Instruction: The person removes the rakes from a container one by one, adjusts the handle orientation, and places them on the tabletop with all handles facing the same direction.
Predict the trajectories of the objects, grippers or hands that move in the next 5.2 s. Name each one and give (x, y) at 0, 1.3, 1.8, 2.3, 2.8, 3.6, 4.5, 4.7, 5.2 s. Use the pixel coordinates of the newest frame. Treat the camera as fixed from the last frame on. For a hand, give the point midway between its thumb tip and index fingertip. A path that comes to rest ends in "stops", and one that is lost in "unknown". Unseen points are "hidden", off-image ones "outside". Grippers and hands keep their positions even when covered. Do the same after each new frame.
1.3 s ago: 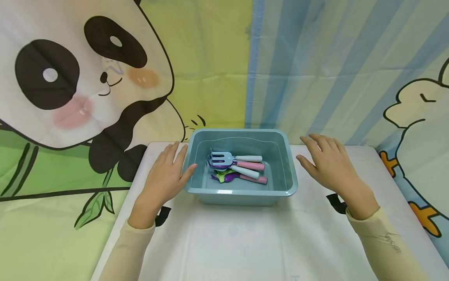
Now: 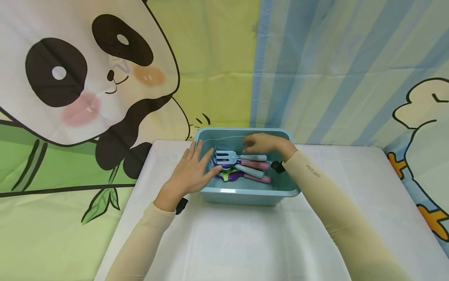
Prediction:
light blue plastic rake: (239, 158) (242, 161) (241, 160) (242, 155) (246, 145) (289, 134) (316, 165) (314, 171) (310, 173)
right hand: (241, 150) (246, 163) (246, 162) (246, 159) (250, 149) (291, 139) (315, 170) (313, 175) (308, 177)

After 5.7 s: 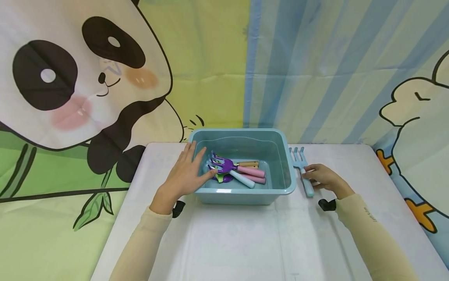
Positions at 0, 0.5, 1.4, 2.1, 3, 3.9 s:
right hand: (302, 174) (303, 175) (304, 166) (287, 135) (235, 152) (235, 168)

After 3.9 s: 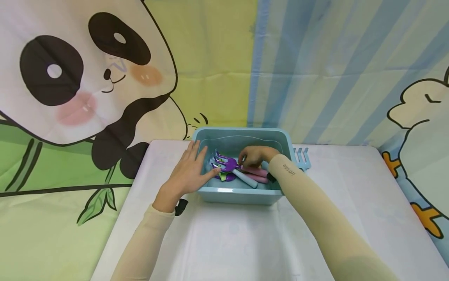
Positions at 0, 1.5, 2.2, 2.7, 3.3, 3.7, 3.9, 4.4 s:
purple rake with pink handle: (240, 167) (241, 165) (241, 156) (255, 140) (306, 137) (320, 150) (322, 154) (329, 168)
right hand: (238, 168) (240, 168) (240, 159) (257, 144) (307, 142) (320, 152) (322, 156) (327, 171)

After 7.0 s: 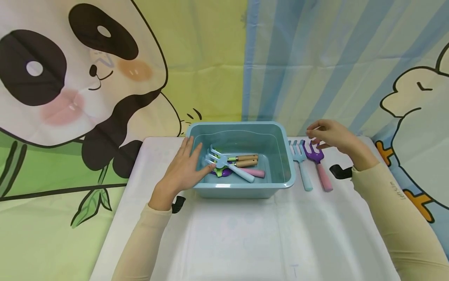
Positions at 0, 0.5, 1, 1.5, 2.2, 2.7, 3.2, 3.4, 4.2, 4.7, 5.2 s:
light blue plastic rake: (229, 165) (229, 165) (229, 165) (229, 165) (228, 167) (229, 168) (231, 165) (232, 164) (231, 150) (251, 131) (297, 126)
right hand: (306, 132) (271, 126) (233, 141) (228, 163) (228, 172) (230, 172) (231, 169) (231, 168) (231, 153) (252, 135) (298, 131)

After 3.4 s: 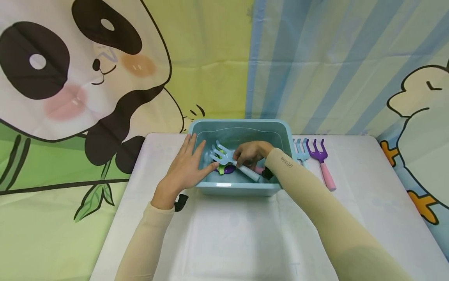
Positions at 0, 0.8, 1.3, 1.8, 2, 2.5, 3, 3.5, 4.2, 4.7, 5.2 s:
light blue plastic rake: (235, 162) (235, 148) (256, 129) (303, 125) (316, 129) (341, 145) (348, 160) (344, 163) (341, 163) stops
right hand: (234, 166) (234, 151) (256, 134) (303, 130) (315, 134) (339, 149) (346, 163) (344, 167) (342, 165) (341, 165) (339, 153)

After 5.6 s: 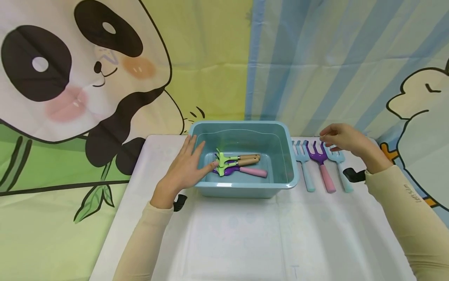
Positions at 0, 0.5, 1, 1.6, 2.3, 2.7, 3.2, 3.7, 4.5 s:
green rake with wooden handle: (236, 164) (236, 164) (236, 164) (236, 164) (237, 164) (237, 166) (236, 171) (238, 174) (235, 165)
right hand: (319, 137) (280, 128) (241, 140) (230, 150) (239, 163) (238, 168) (238, 173) (240, 175) (236, 169)

